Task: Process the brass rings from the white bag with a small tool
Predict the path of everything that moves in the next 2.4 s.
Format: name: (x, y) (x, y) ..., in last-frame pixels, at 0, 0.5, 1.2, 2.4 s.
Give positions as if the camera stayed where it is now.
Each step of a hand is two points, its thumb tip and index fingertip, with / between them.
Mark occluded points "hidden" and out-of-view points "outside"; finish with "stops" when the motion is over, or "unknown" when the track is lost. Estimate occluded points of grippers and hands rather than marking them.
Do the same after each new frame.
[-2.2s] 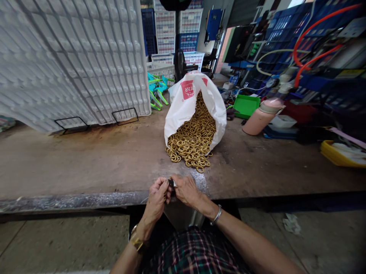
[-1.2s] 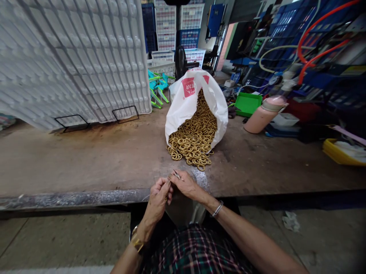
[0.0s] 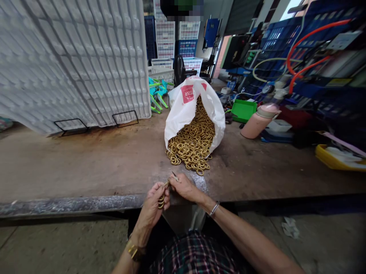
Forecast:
small trimming knife: (176, 177) (175, 179) (175, 178) (172, 188)
right hand: (170, 178)/(173, 187) (167, 179)/(170, 188) (168, 180)/(171, 188) (175, 188)/(172, 188)

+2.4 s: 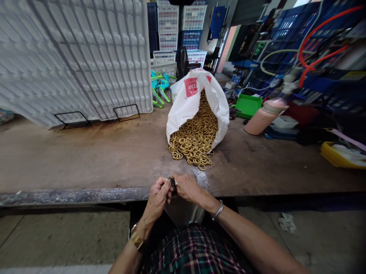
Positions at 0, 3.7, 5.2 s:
small trimming knife: (174, 183) (176, 170) (180, 169)
left hand: (169, 181)/(170, 187) (172, 168)/(171, 176) (170, 174)/(169, 180)
right hand: (176, 183)/(174, 182) (171, 171)/(170, 173) (175, 170)/(170, 170)

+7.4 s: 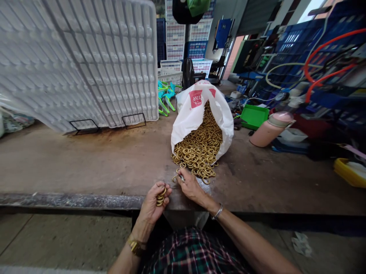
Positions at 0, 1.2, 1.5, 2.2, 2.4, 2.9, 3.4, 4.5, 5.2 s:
small trimming knife: (181, 177) (179, 181) (180, 183) (177, 188) (180, 178) (179, 171) (182, 173) (178, 180) (177, 185)
bunch of brass rings: (161, 198) (167, 204) (167, 205) (168, 207) (168, 208) (161, 203) (158, 192) (164, 206) (163, 206)
brass ring: (174, 180) (171, 186) (172, 186) (171, 189) (174, 190) (165, 189) hidden hidden hidden
brass ring: hidden (179, 171) (179, 171) (179, 171) (179, 171) (177, 176) (174, 181) (169, 188) (170, 184)
left hand: (165, 186)/(162, 185) (170, 186)/(171, 192) (170, 187)/(171, 193) (172, 191)/(171, 198) (171, 190)/(172, 197) (167, 189)/(166, 186) (167, 186)/(166, 185) (169, 188)/(170, 193) (168, 187)/(168, 192)
right hand: (178, 177)/(177, 177) (173, 181)/(172, 185) (175, 184)/(173, 186) (180, 190)/(174, 188) (185, 183)/(179, 176) (180, 173)/(180, 170) (175, 179)/(176, 180) (171, 181)/(173, 190) (175, 186)/(170, 187)

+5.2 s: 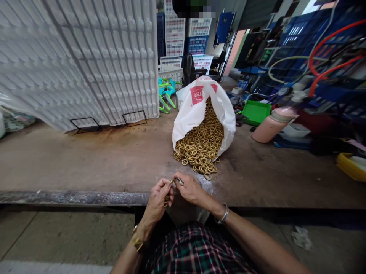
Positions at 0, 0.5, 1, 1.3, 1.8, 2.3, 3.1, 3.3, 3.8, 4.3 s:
small trimming knife: (180, 181) (181, 178) (181, 167) (184, 173) (180, 172) (184, 170) (183, 174) (182, 177) (182, 180) (176, 185)
bunch of brass rings: (166, 202) (170, 204) (164, 198) (161, 197) (165, 196) (167, 189) (168, 200) stops
brass ring: hidden hidden hidden (178, 175) (178, 176) (175, 180) (173, 183) stops
left hand: (170, 183)/(171, 188) (174, 186)/(173, 193) (170, 184)/(169, 182) (167, 186)/(165, 184) (168, 180)/(168, 183) (177, 185)/(178, 180) (173, 183)/(173, 186) stops
right hand: (177, 182)/(173, 183) (185, 181)/(180, 179) (188, 170)/(184, 166) (185, 176)/(183, 170) (183, 174)/(182, 172) (177, 176)/(176, 176) (175, 176)/(178, 184) (174, 178)/(175, 184) (179, 181)/(176, 182) (180, 186)/(175, 184)

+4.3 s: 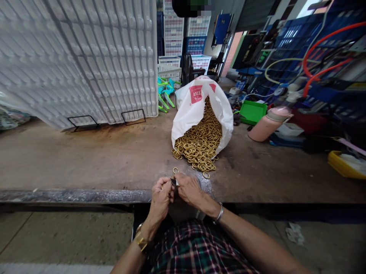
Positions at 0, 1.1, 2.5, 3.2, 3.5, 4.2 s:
small trimming knife: (175, 183) (175, 167) (198, 176) (190, 176) (191, 176) (182, 187)
bunch of brass rings: (170, 196) (163, 197) (174, 190) (177, 199) stops
brass ring: (176, 170) hidden (185, 182) (182, 183) stops
left hand: (172, 180)/(172, 183) (165, 181)/(165, 185) (184, 184)/(184, 181) (181, 184)/(182, 188) stops
right hand: (179, 184)/(175, 181) (175, 170)/(175, 165) (187, 177)/(187, 181) (182, 177)/(184, 187) (182, 177)/(184, 188) (185, 190)/(179, 187)

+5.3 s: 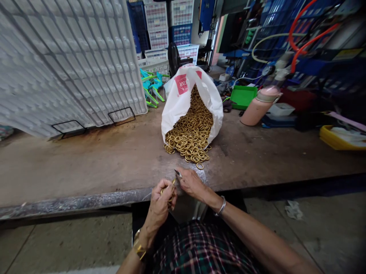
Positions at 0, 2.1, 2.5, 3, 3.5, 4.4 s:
small trimming knife: (178, 174) (197, 170) (187, 171) (187, 175) (185, 175) (178, 183)
brass ring: (200, 166) (189, 174) (179, 181) (179, 180) (178, 180) (175, 179)
right hand: (182, 178)/(176, 176) (192, 171)/(190, 172) (178, 180)/(180, 179) (179, 176)/(181, 184) (177, 174)/(180, 183) (181, 185)/(176, 184)

